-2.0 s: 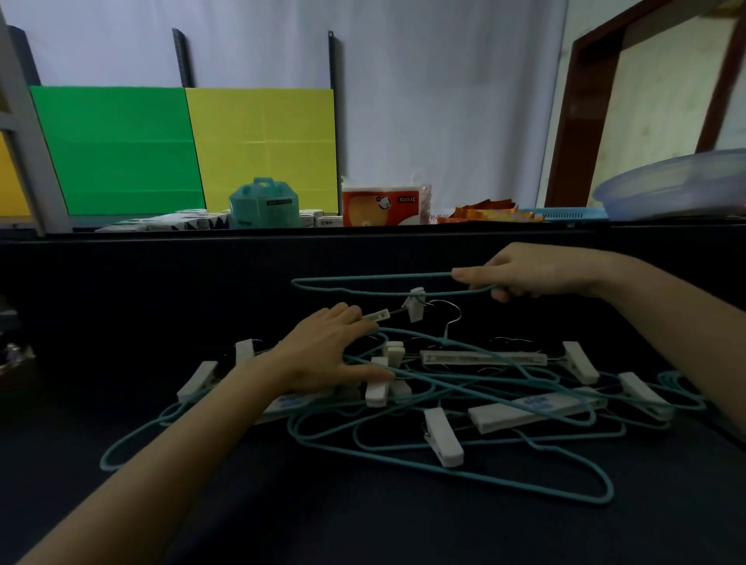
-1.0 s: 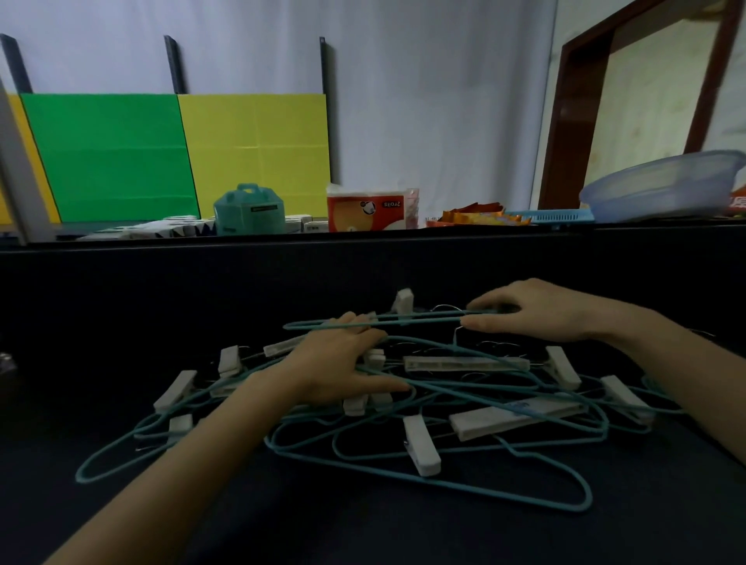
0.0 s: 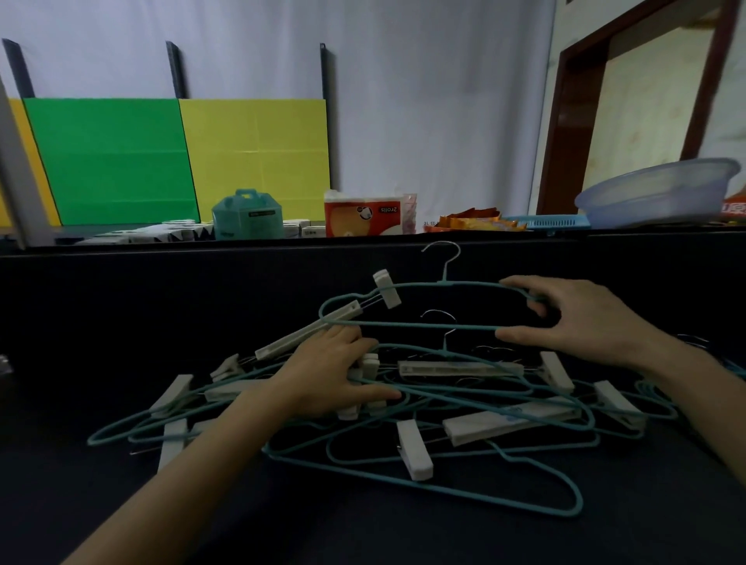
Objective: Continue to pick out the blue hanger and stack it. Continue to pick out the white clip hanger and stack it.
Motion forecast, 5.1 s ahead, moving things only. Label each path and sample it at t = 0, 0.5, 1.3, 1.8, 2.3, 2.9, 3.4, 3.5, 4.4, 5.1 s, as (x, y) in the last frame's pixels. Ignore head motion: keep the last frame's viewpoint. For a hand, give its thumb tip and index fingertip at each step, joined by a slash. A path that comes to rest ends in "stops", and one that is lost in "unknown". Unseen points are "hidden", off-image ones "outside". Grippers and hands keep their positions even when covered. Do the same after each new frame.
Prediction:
blue hanger: (441, 304) (555, 259) outside outside outside (716, 386) (699, 386) stops
left hand: (396, 389)/(384, 333) (429, 387)/(414, 326) outside/(697, 337) outside/(698, 355) outside/(693, 361) (697, 368)/(675, 356) (659, 383)/(638, 374) (658, 382)/(639, 374) (478, 367)/(465, 364) (332, 360)/(329, 355)
right hand: (503, 332)/(491, 272) (649, 318)/(634, 264) outside outside outside outside outside outside (651, 350)/(633, 344) (487, 368)/(485, 367)

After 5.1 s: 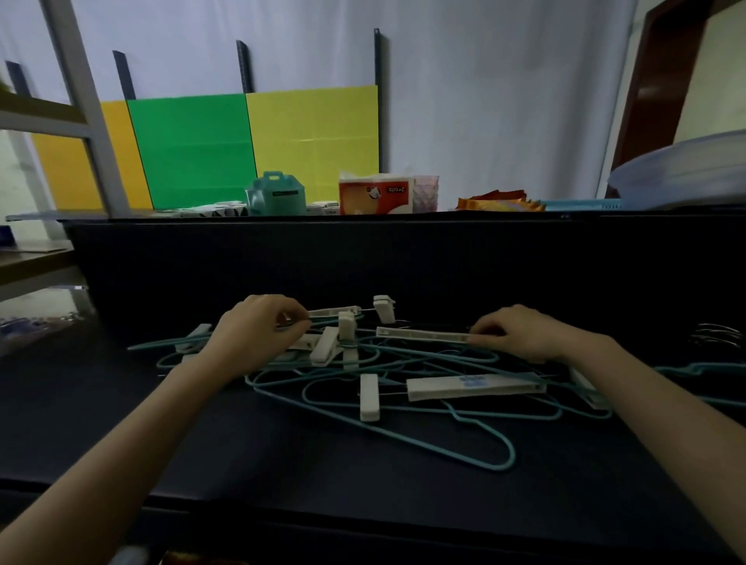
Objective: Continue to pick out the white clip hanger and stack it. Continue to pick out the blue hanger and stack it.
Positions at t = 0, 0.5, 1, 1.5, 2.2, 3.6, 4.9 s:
white clip hanger: (429, 335) (484, 313) (571, 303) (611, 309) outside hidden outside
white clip hanger: (321, 313) (336, 321) (339, 322) (346, 295) (376, 257) outside outside
left hand: (310, 315)/(312, 313) (302, 310)/(302, 305) (328, 319)/(337, 322) (338, 292)/(345, 279) (371, 259)/(372, 227) outside outside
right hand: (461, 339)/(466, 341) (524, 317)/(518, 300) (636, 318)/(624, 302) (685, 329)/(667, 312) outside unknown

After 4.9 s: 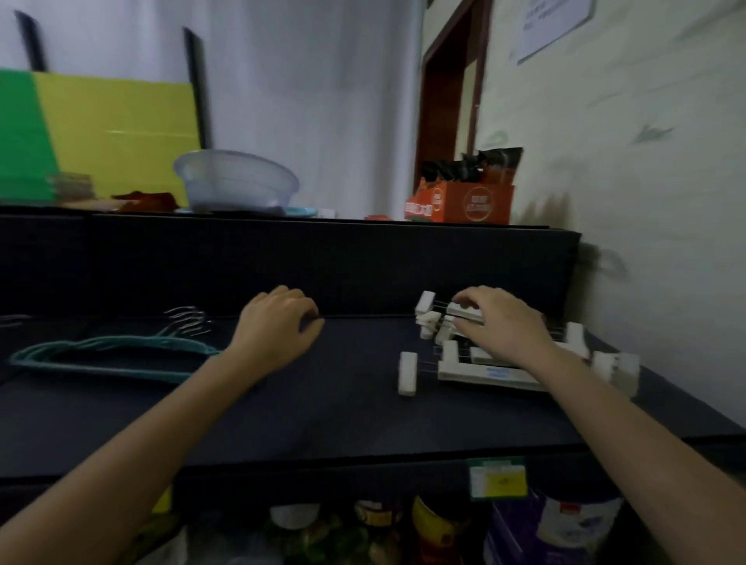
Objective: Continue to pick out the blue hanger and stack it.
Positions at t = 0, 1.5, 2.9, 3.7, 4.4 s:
white clip hanger: (495, 319) hidden hidden outside hidden
blue hanger: hidden outside outside outside (48, 348)
blue hanger: hidden outside outside outside (144, 306)
left hand: (325, 310)/(321, 306) outside outside outside (60, 370)/(100, 317)
right hand: (451, 312)/(450, 292) outside outside outside/(11, 299) (100, 333)/(218, 288)

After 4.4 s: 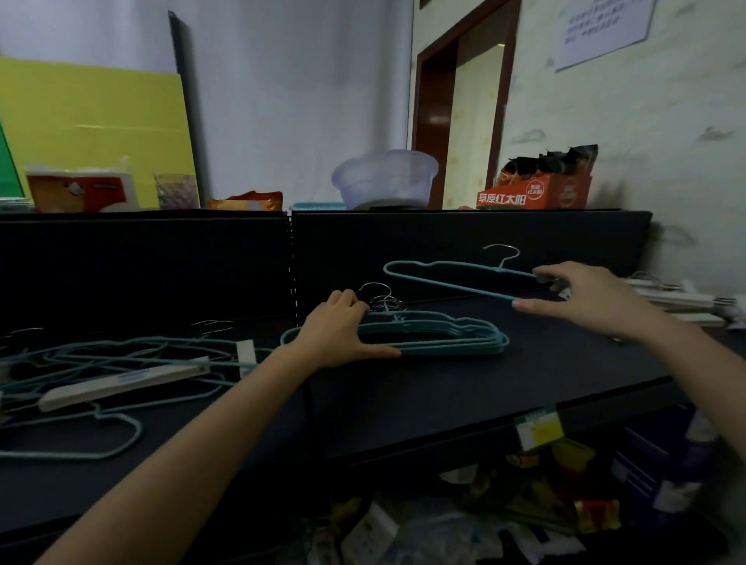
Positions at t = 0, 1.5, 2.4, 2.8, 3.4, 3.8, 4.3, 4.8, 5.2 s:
blue hanger: (495, 283) (376, 328) stops
blue hanger: hidden (178, 355) (151, 336) (132, 285) (211, 288) (225, 305) (238, 304) (254, 286) (285, 293)
blue hanger: hidden hidden hidden hidden outside (53, 363) (69, 355) (117, 323) (165, 341)
left hand: (399, 350)/(368, 307) (24, 352)/(19, 339) outside outside outside/(2, 314) (72, 381)/(94, 340) (77, 373)/(97, 335) (125, 339)/(160, 292) (183, 358)/(208, 316)
right hand: (514, 303)/(528, 266) (255, 320)/(252, 292) (128, 348)/(194, 320) (118, 281)/(165, 284) (201, 303)/(251, 287) (210, 320)/(265, 291) (226, 320)/(277, 291) (245, 302)/(294, 281) (275, 312)/(322, 292)

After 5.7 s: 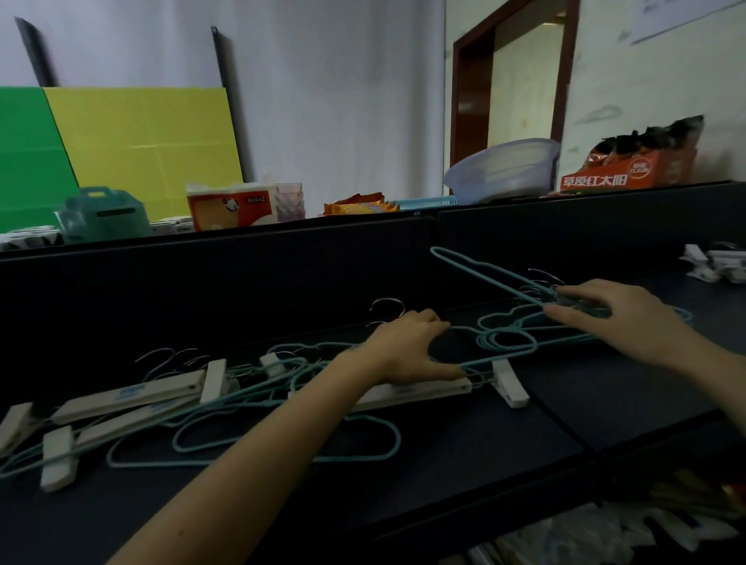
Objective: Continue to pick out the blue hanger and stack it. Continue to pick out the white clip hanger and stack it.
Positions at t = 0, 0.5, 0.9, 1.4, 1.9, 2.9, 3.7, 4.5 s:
blue hanger: (539, 291) (639, 265) (709, 261) (674, 271) (578, 315) hidden hidden hidden
blue hanger: (414, 348) (483, 322) (566, 317) (583, 316) (580, 327) hidden hidden hidden
white clip hanger: (128, 395) (128, 395) (128, 395) (128, 395) (128, 395) (128, 395) (132, 340) (294, 324)
blue hanger: (140, 422) (140, 422) (140, 422) (140, 422) (140, 422) (140, 422) (140, 422) (198, 396)
left hand: (464, 367)/(451, 316) (543, 332)/(519, 284) (622, 324)/(592, 279) (597, 324)/(562, 283) (433, 332)/(420, 324) outside outside (110, 453)/(130, 401)
right hand: (552, 310)/(549, 290) (660, 278)/(637, 259) (735, 272)/(700, 252) (698, 279)/(656, 256) (592, 323)/(559, 288) (200, 380)/(198, 350) (144, 340)/(161, 319) (316, 343)/(331, 322)

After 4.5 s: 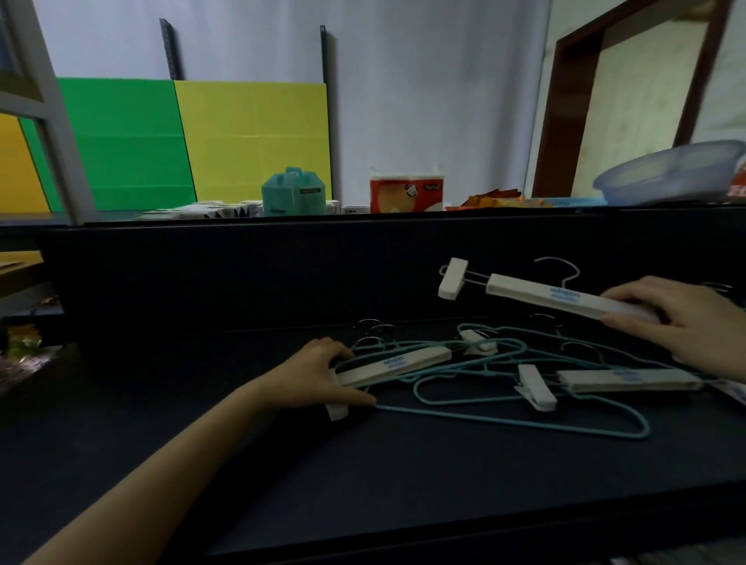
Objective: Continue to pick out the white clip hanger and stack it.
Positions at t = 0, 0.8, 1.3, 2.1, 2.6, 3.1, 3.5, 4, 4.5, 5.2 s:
white clip hanger: (565, 299) (717, 289) outside outside outside outside outside outside hidden hidden
blue hanger: (414, 359) (494, 317) (737, 348) (736, 329) (698, 328) stops
left hand: (373, 395)/(360, 356) (494, 351)/(458, 288) outside/(734, 310) outside/(740, 303) outside outside outside outside outside outside
right hand: (606, 318)/(590, 303) outside/(745, 288) outside outside outside outside outside outside outside outside/(727, 425)

